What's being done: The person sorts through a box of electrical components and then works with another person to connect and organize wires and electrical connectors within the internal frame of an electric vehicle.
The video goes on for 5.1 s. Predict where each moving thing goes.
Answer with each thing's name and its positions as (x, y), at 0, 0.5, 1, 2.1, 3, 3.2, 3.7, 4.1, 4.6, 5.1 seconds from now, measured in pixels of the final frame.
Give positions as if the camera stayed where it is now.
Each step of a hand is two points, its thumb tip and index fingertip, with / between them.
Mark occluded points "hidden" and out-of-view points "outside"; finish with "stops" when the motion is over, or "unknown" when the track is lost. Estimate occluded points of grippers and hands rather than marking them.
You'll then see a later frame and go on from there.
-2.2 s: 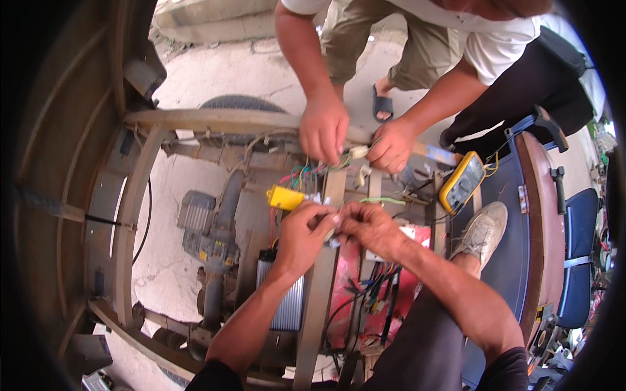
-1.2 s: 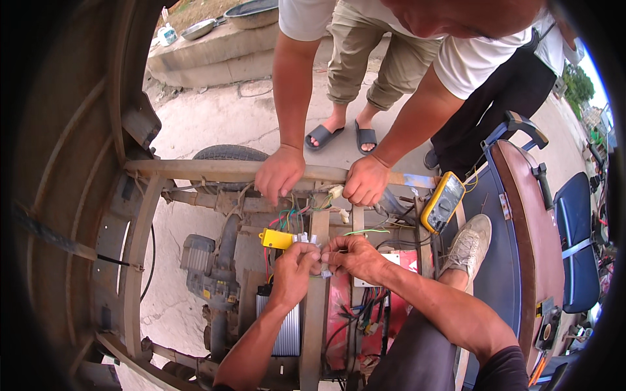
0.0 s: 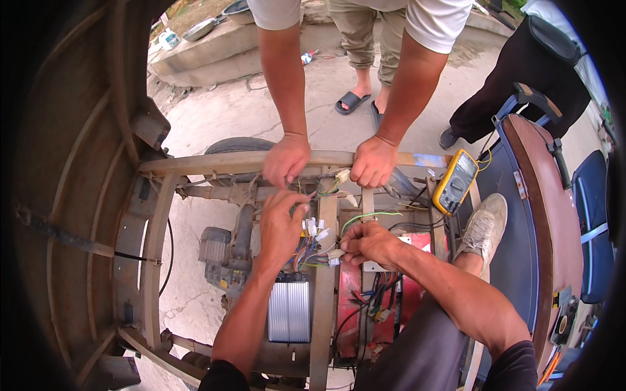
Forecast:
orange-handled wire stripping pliers: (551, 363) (551, 363) (551, 363) (555, 358) hidden (517, 305) (352, 211) (345, 206) (353, 211) (350, 209)
thin colored harness wire: (311, 195) (315, 192) (302, 204) hidden (333, 191) (325, 192) (327, 196) stops
left hand: (305, 209)/(304, 202) (321, 195)/(322, 193) (307, 207)/(311, 204) (314, 191)/(313, 188) (328, 198)/(331, 195) (321, 199)/(323, 195) (326, 203)/(313, 194) (328, 205)/(317, 195) (326, 204)/(316, 196) (321, 204)/(312, 194)

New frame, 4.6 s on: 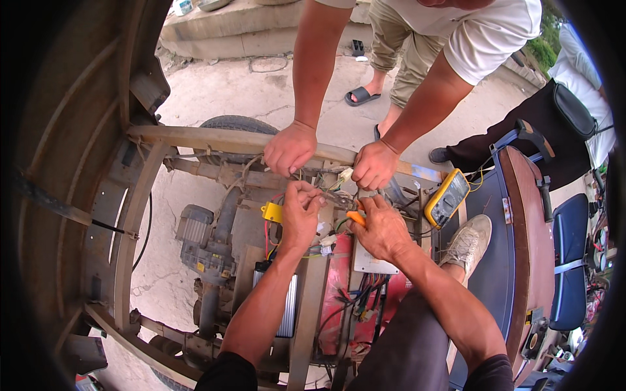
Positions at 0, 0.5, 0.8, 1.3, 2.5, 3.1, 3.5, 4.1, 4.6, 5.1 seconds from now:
orange-handled wire stripping pliers: (348, 210) (345, 208) (345, 209) (348, 208) (438, 189) (533, 262) stops
thin colored harness wire: (321, 194) (318, 194) (318, 194) (320, 193) hidden (306, 191) (315, 190) stops
left hand: (319, 199)/(311, 189) (314, 198)/(306, 187) (314, 197)/(307, 187) (317, 198)/(308, 187) (299, 195)/(301, 192) (301, 195)/(302, 191) (309, 195)/(311, 192) (304, 195)/(306, 192) stops
right hand: (350, 221)/(362, 208) (354, 223)/(360, 202) (354, 225)/(359, 203) (364, 213)/(366, 208) (430, 205)/(459, 185) (467, 232)/(468, 223) (331, 228)/(325, 222) (347, 235)/(339, 227) (333, 249)/(328, 230) (346, 246)/(343, 237)

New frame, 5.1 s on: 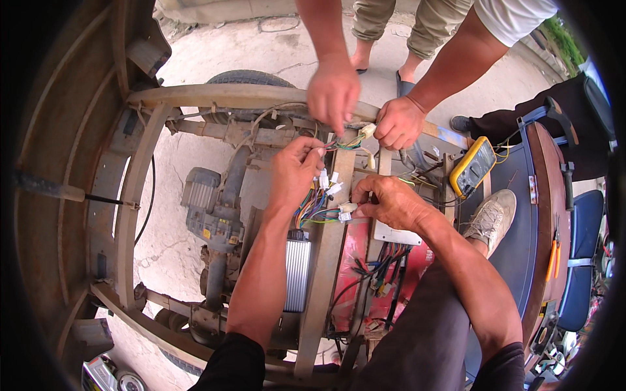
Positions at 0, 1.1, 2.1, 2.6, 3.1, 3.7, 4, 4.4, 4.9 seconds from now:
white plug connector with green wire lead: (347, 207) (341, 199) (333, 178) (337, 178) (343, 180) (344, 182) (349, 181) stops
left hand: (320, 151)/(323, 148) (318, 154)/(323, 150) (323, 164)/(326, 161) (320, 166)/(324, 160) (323, 168)/(326, 162) (319, 164)/(319, 157) (313, 168)/(317, 155) (317, 169)/(317, 163) (314, 170)/(314, 166)
right hand: (366, 211)/(362, 201) (342, 191)/(352, 202) (332, 167)/(333, 170) (331, 167)/(332, 168) (328, 168)/(328, 169) (326, 171)/(324, 167) stops

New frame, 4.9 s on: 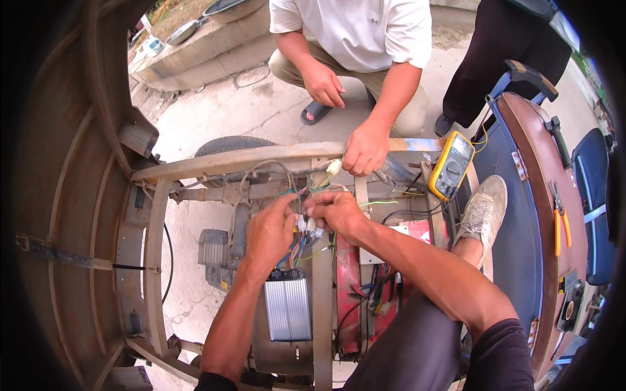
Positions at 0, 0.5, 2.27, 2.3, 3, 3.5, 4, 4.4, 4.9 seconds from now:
left hand: (296, 215)/(296, 211) (296, 206)/(294, 208) (303, 212)/(299, 207) (305, 212)/(300, 207) (301, 212)/(300, 209) (301, 205)/(299, 215) (296, 206)/(301, 215) (315, 241)/(308, 228) (301, 234)/(304, 228)
right hand: (307, 211)/(305, 206) (306, 212)/(304, 209) (309, 211)/(306, 209) (309, 211)/(306, 209) (310, 211)/(307, 208) (311, 212)/(309, 211) (322, 207)/(321, 209) (332, 208)/(331, 209) (326, 216)/(331, 212)

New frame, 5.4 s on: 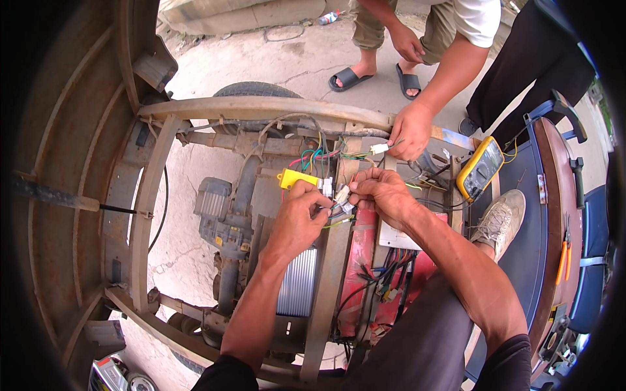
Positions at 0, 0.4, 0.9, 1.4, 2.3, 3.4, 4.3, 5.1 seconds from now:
white plug connector with green wire lead: (342, 195) (338, 196) (337, 196) (347, 189) (348, 199) (356, 195) hidden hidden
left hand: (326, 213)/(328, 206) (325, 218)/(323, 210) (326, 209)/(324, 205) (346, 190)/(344, 181) (347, 188)/(344, 185) (352, 194)/(350, 188) (346, 188)/(341, 186) (345, 190)/(340, 187)
right hand: (351, 184)/(353, 182) (348, 185)/(350, 180) (348, 184)/(348, 182) (350, 188)/(350, 186) (352, 186)/(352, 190) (363, 189)/(370, 187) (389, 170)/(392, 142) (392, 167)/(403, 134)

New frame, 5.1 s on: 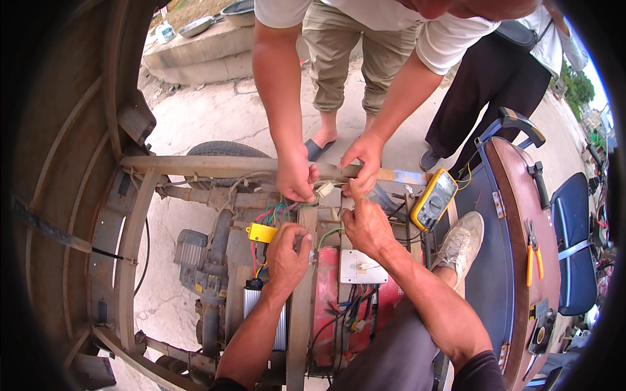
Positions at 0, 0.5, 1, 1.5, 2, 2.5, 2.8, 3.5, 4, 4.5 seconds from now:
orange-handled wire stripping pliers: (533, 253) (533, 253) (533, 253) (533, 253) (533, 253) (533, 253) (533, 253) (533, 253) (540, 242) (365, 221)
cream connector with short wires: (325, 189) (325, 189) (335, 191) (340, 190) (340, 190) (339, 195) (347, 202) (346, 211) (325, 209) (325, 206)
right hand: (348, 212)/(356, 181) (345, 206)/(346, 187) (353, 194)/(349, 184) (357, 193)/(355, 189) (349, 192)/(356, 188) (345, 203)/(351, 196) (354, 211)/(355, 201) (513, 213)/(547, 199) (535, 258)/(551, 244) (369, 230)/(380, 209)

